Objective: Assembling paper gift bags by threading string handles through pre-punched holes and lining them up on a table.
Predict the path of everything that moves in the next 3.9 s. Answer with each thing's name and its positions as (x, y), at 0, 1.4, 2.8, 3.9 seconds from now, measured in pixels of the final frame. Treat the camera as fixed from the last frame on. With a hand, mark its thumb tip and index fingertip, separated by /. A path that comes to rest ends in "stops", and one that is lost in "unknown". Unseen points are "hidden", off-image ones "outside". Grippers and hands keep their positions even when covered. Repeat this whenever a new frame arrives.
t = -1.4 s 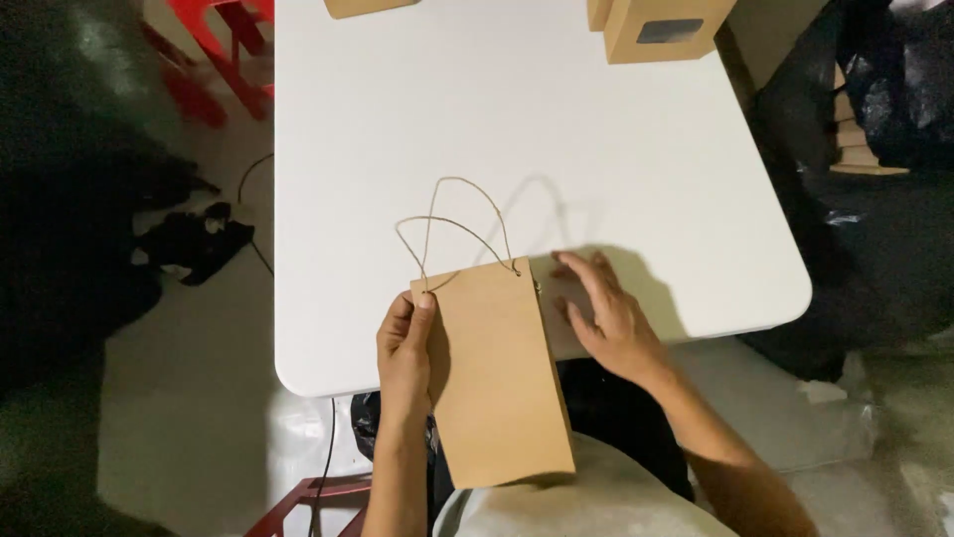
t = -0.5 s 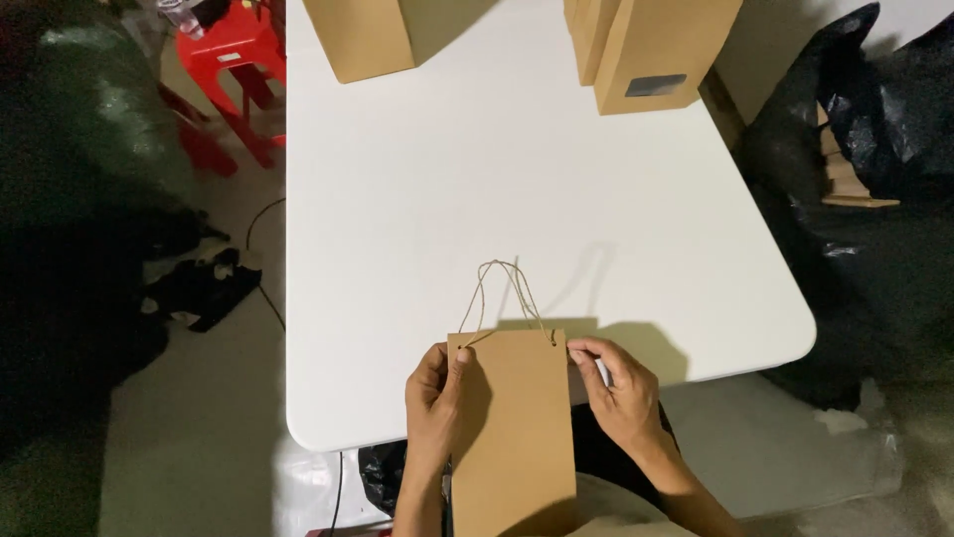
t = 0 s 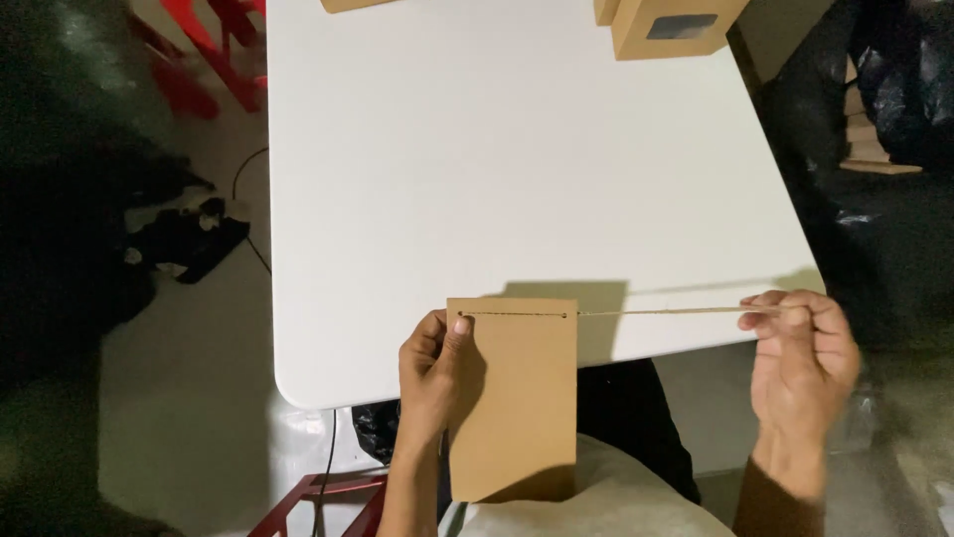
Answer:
brown paper gift bag with window: (514, 400) (750, 500) (568, 404) (558, 396)
left hand: (461, 319)/(473, 325) (642, 456)/(637, 454) (512, 323)/(516, 303) (516, 325)/(522, 306)
right hand: (786, 308)/(777, 303) (674, 148)/(661, 159) (601, 318)/(594, 312) (589, 317)/(595, 323)

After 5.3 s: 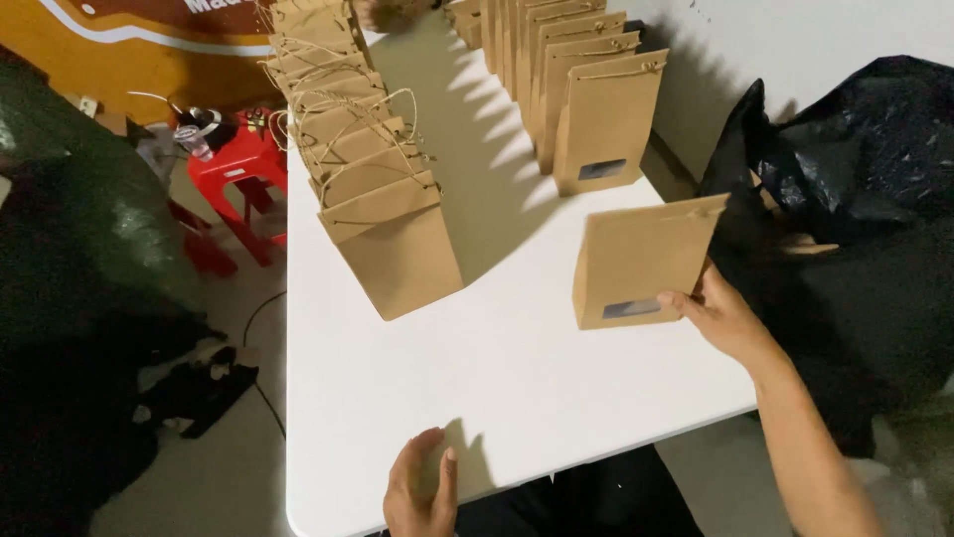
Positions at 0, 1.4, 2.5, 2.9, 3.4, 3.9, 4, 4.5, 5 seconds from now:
brown paper gift bag with window: (644, 265) (629, 148) (601, 219) stops
brown paper gift bag with window: (395, 251) (399, 246) (502, 496) (501, 501) (500, 503) (492, 477) (490, 468) (654, 517) outside
left hand: (449, 453)/(440, 432) (354, 227)/(344, 218) (462, 401)/(468, 422) (464, 402)/(467, 424) (462, 404)/(463, 427) (472, 372)/(471, 390) (503, 367)/(501, 379) outside/(631, 525) outside
right hand: (666, 294)/(672, 250) (644, 191)/(673, 160) (568, 429)/(568, 401) (558, 425)/(562, 400) (596, 399)/(594, 398) (807, 445)/(810, 457) (808, 484)/(793, 480) (732, 454)/(714, 445) (624, 329)/(619, 337)

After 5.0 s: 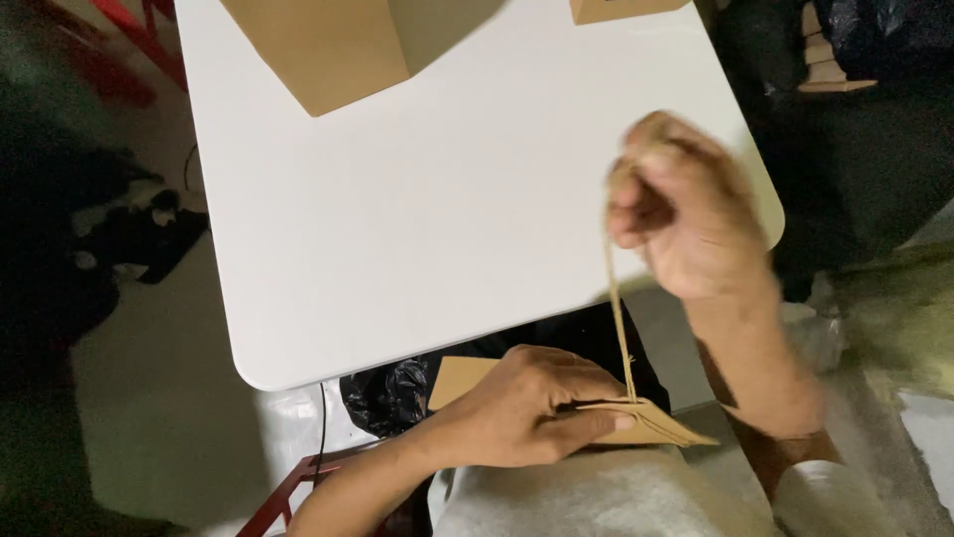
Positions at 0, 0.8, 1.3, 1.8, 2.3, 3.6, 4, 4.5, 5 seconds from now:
brown paper gift bag with window: (644, 424) (526, 351) (527, 352) (523, 351) (526, 353) (724, 8) outside outside outside
brown paper gift bag with window: (325, 49) (325, 49) (325, 49) (325, 49) (325, 49) (325, 49) (325, 49) (325, 49) outside
left hand: (628, 420)/(635, 413) (463, 298)/(474, 310) (489, 266)/(497, 281) (491, 263)/(499, 279) (491, 264)/(498, 280) (435, 306)/(431, 285) (437, 305)/(432, 284) (374, 244)/(373, 227) outside
right hand: (634, 165)/(625, 178) (619, 273)/(621, 266) (561, 267)/(576, 268) (562, 259)/(566, 251) (558, 263)/(570, 257) (725, 74)/outside (699, 11)/outside outside (674, 13)/outside

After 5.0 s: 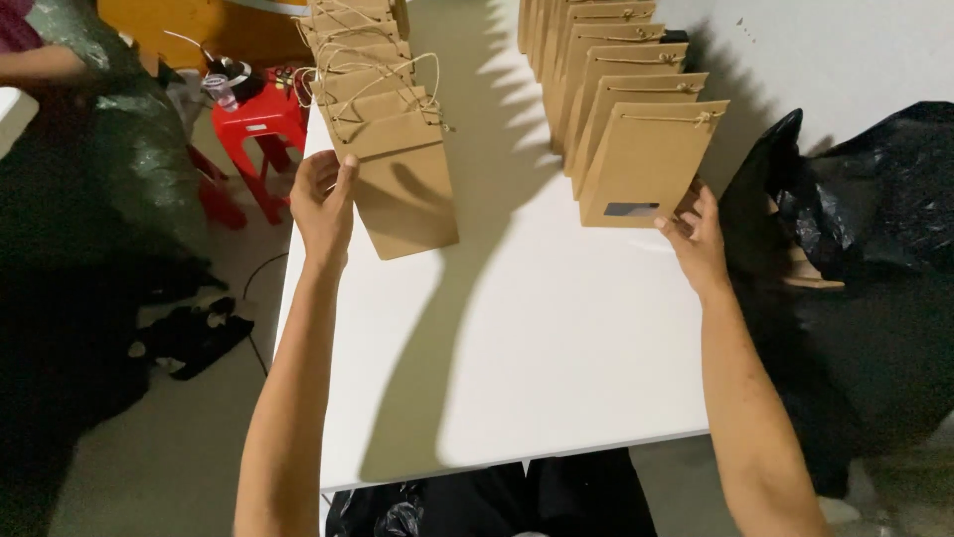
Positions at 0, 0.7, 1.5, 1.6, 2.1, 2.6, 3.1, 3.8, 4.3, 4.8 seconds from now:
brown paper gift bag with window: (400, 186) (364, 420) (470, 448) (472, 444) (473, 442) (474, 440) (473, 445) (473, 437) (474, 450) (474, 456)
left hand: (353, 155)/(334, 154) (269, 387)/(278, 390) (400, 377)/(400, 385) (400, 374)/(400, 383) (401, 372)/(401, 384) (405, 372)/(406, 382) (408, 372)/(409, 384) (407, 373)/(412, 381) (424, 380)/(428, 385) (432, 382)/(432, 393)
right hand: (655, 220)/(703, 186) (593, 464)/(621, 405) (635, 466)/(656, 402) (650, 468)/(681, 406) (656, 458)/(684, 402) (650, 459)/(692, 398) (656, 460)/(705, 399) (734, 450)/(747, 515) (546, 401)/(543, 366) (536, 397)/(531, 367)

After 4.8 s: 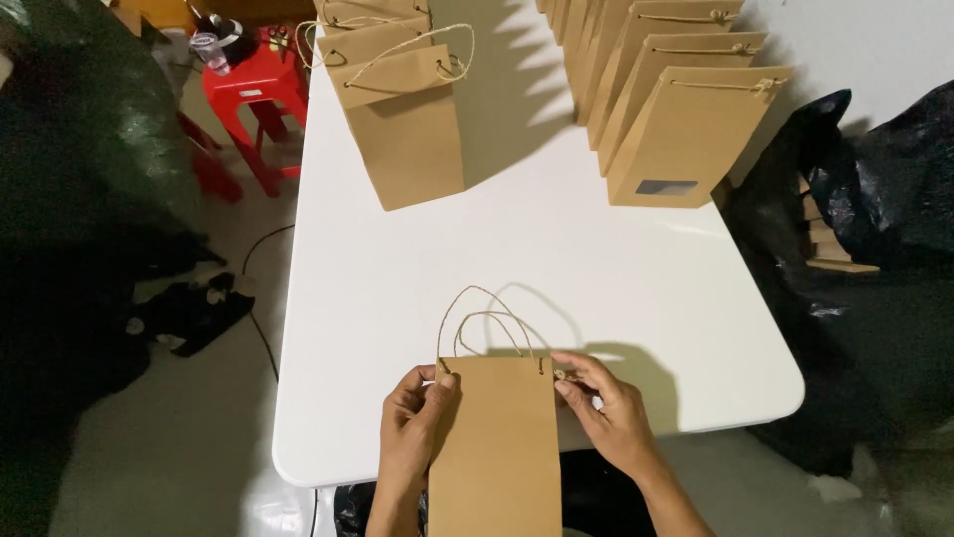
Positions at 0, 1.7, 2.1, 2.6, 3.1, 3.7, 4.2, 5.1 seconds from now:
brown paper gift bag with window: (496, 452) (426, 429) (604, 462) (541, 454) (543, 443) (556, 463) (555, 467) (558, 476)
left hand: (452, 376)/(452, 387) (554, 460)/(578, 438) (528, 465)/(555, 458) (482, 365)/(498, 353) (498, 357)/(500, 344) (523, 369)/(525, 368) (525, 371)/(528, 370) (529, 375)/(532, 375)
right hand: (561, 391)/(555, 359) outside (675, 323)/(657, 320) (669, 399)/(659, 384) (603, 357)/(588, 358) (607, 368)/(598, 373) (599, 382)/(607, 378) (605, 381)/(611, 392)

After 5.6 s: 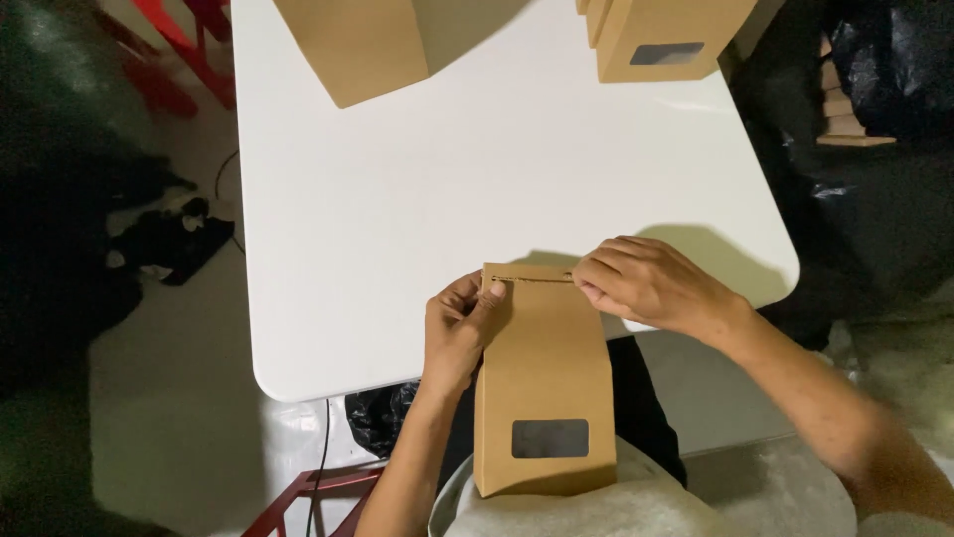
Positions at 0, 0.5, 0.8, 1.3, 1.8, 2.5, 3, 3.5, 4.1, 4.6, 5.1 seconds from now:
brown paper gift bag with window: (546, 380) (541, 377) (534, 359) (727, 91) (720, 16) (723, 14) (723, 19) (712, 31) stops
brown paper gift bag with window: (359, 46) (359, 46) (359, 46) (359, 46) (359, 46) outside (411, 268) (492, 371) (507, 365) (502, 376) (510, 393)
left hand: (510, 281)/(515, 280) (495, 280)/(501, 272) (468, 292)/(477, 275) (450, 310)/(447, 286) (385, 200)/(381, 181) outside (334, 165)/(351, 200) (442, 282)/(453, 305) (468, 283)/(461, 325) (464, 285)/(465, 318) (459, 320)/(474, 311)
right hand: (587, 279)/(601, 287) (605, 294)/(595, 277) (591, 407)/(591, 313) (740, 144)/(760, 76) (742, 59)/outside (703, 94)/(763, 40) (688, 119)/(759, 51) (653, 286)/(641, 257) (573, 300)/(557, 266) (605, 288)/(594, 283) (811, 303)/(800, 305)

